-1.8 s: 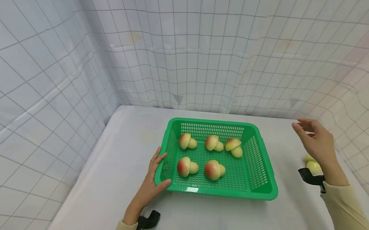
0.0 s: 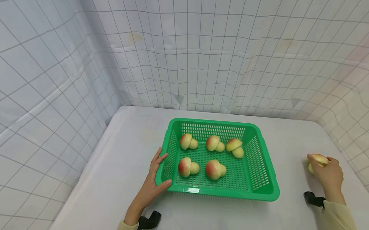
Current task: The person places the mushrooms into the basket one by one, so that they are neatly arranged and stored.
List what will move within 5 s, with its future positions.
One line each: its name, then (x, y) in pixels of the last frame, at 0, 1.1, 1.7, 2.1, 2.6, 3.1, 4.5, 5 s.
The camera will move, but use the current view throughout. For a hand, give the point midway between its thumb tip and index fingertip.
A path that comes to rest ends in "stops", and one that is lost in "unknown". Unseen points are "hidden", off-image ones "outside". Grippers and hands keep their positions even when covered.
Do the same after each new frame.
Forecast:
yellow toy mushroom with red-tipped cap: (317, 162) (316, 156) (311, 148) (303, 144) (294, 143) (285, 144) (261, 148) (254, 150)
right hand: (314, 157) (311, 152) (306, 144) (299, 140) (289, 140) (279, 141) (251, 146) (243, 149)

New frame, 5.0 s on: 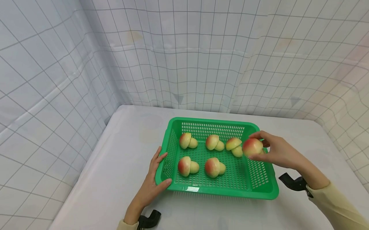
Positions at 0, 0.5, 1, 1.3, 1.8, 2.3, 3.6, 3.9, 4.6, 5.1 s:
yellow toy mushroom with red-tipped cap: (254, 149) (245, 153) (243, 160) (242, 164) (241, 169) stops
right hand: (243, 148) (236, 154) (233, 160) (232, 165) (231, 170) (230, 171) (227, 174) (228, 174) (228, 174) (227, 170)

